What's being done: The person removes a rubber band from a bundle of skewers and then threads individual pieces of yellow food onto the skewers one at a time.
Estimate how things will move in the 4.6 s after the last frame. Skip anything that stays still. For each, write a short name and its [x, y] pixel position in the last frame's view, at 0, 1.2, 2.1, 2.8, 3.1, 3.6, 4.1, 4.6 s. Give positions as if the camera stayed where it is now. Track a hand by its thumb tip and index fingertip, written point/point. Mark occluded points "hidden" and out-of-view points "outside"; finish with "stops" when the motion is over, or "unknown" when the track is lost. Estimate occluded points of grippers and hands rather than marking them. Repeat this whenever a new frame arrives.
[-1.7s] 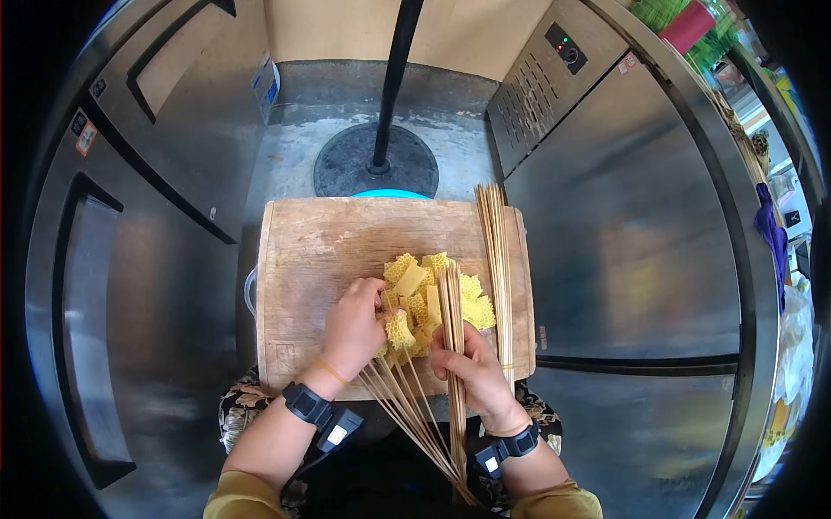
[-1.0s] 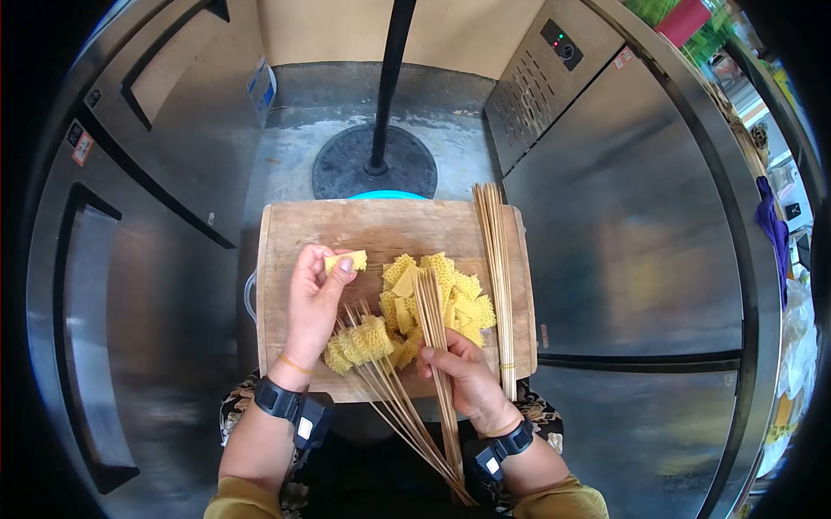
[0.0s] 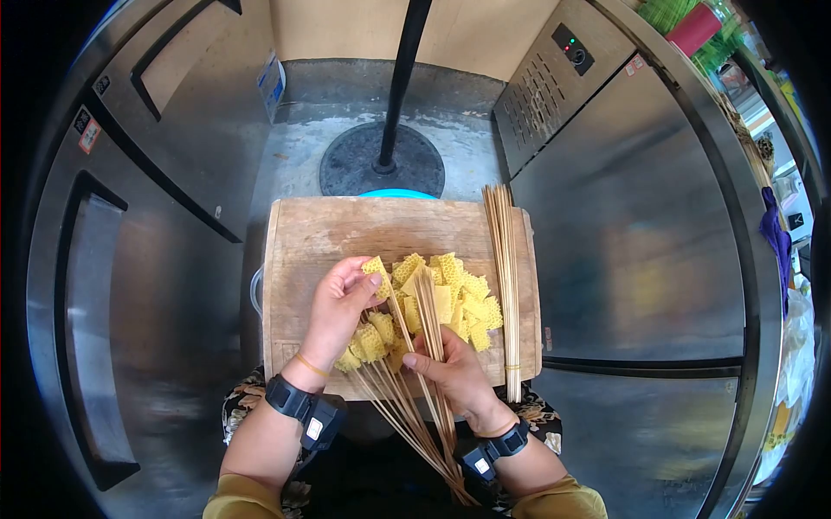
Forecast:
bundle of loose bamboo skewers: [436, 370] [433, 370] [435, 370] [438, 369] [439, 369] [453, 370] [455, 369] [433, 371]
yellow honeycomb tripe piece: [377, 276] [370, 287] [364, 277] [385, 299] [385, 303] [415, 322] [420, 328] [401, 334]
left hand: [378, 279]/[377, 261] [387, 290]/[382, 280] [362, 270]/[366, 258] [386, 292]/[390, 280] [376, 282]/[384, 275] [404, 305]/[411, 305] [399, 320]/[406, 307] [374, 285]/[378, 268]
right hand: [407, 356]/[415, 340] [405, 354]/[411, 338] [403, 362]/[410, 348] [407, 357]/[414, 345] [408, 358]/[415, 345] [425, 352]/[432, 342] [435, 365]/[430, 338] [410, 357]/[409, 344]

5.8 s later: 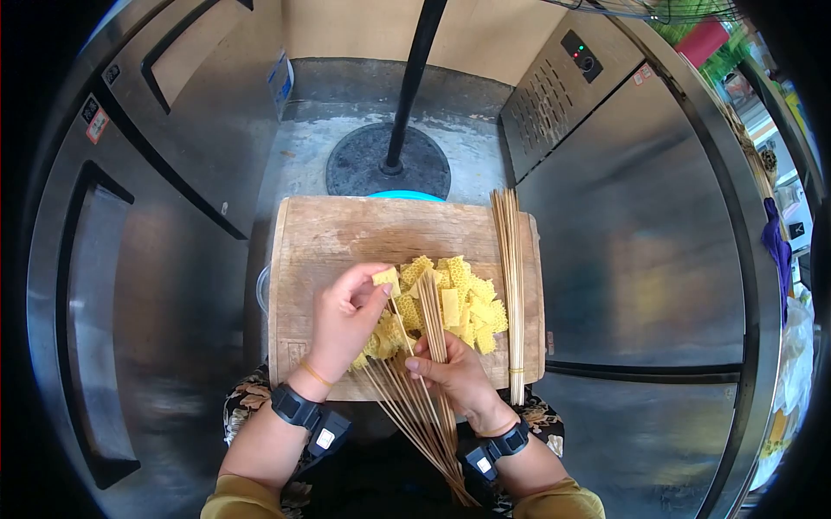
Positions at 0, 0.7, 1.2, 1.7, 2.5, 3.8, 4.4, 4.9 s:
yellow honeycomb tripe piece: [386, 282] [398, 303] [402, 316] hidden hidden hidden hidden hidden
yellow honeycomb tripe piece: hidden hidden hidden hidden [402, 311] [399, 289] [415, 324] hidden
left hand: [390, 288]/[390, 273] [390, 285]/[396, 279] [396, 304]/[400, 303] [406, 316]/[407, 300] [409, 310]/[404, 297] [403, 297]/[402, 273] [410, 311]/[416, 307] [408, 312]/[414, 281]
right hand: [409, 358]/[418, 348] [411, 360]/[422, 350] [411, 361]/[418, 348] [432, 352]/[431, 342] [427, 356]/[429, 347] [415, 357]/[420, 353] [418, 354]/[424, 352] [438, 357]/[432, 355]

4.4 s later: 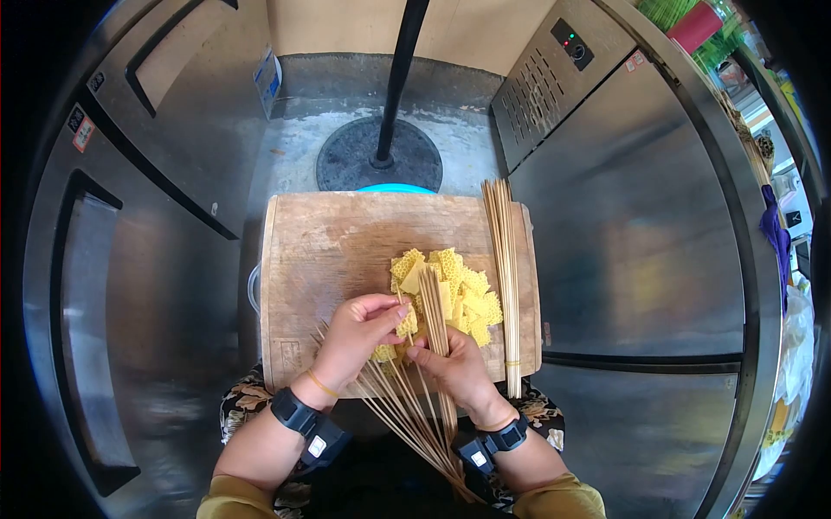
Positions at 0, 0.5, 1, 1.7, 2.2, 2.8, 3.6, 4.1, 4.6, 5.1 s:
yellow honeycomb tripe piece: [413, 278] [413, 278] [415, 276] [378, 274] [381, 277] [377, 271] [386, 289] [409, 321] hidden hidden
yellow honeycomb tripe piece: hidden hidden hidden hidden hidden [405, 266] [405, 266] [405, 266] [404, 265] [362, 251]
left hand: [401, 306]/[407, 302] [399, 307]/[404, 275] [400, 311]/[417, 290] [371, 274]/[378, 265] [366, 272]/[373, 247] [372, 273]/[372, 253] [383, 276]/[382, 263] [403, 302]/[403, 297] [394, 297]/[400, 276] [362, 261]/[359, 248]
right hand: [410, 350]/[416, 347] [430, 352]/[423, 350] [433, 353]/[423, 349] [421, 352]/[424, 345] [414, 355]/[415, 350] [403, 357]/[407, 353] [405, 353]/[409, 353] [414, 349]/[416, 345] [440, 357]/[431, 353] [422, 350]/[415, 336]

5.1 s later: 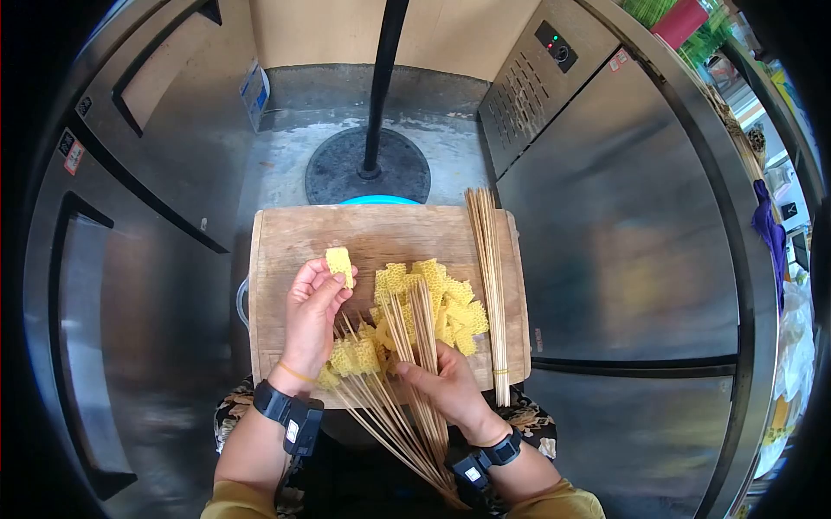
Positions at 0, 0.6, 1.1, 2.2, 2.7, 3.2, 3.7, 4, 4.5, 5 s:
yellow honeycomb tripe piece: [339, 266] [346, 280] [360, 289] [383, 338] hidden hidden hidden hidden hidden hidden
left hand: [340, 275]/[337, 262] [350, 287]/[347, 270] [360, 291]/[362, 284] [378, 323]/[376, 320] [394, 328]/[396, 304] [393, 335]/[400, 320] [365, 293]/[364, 269] [357, 294]/[358, 275] [360, 293]/[357, 269] [361, 295]/[363, 285]
right hand: [402, 362]/[396, 348] [395, 365]/[390, 358] [392, 362]/[391, 359] [391, 362]/[395, 357] [406, 362]/[403, 349] [406, 368]/[405, 351] [396, 364]/[390, 347] [398, 359]/[391, 345] [389, 366]/[386, 356] [385, 361]/[389, 360]

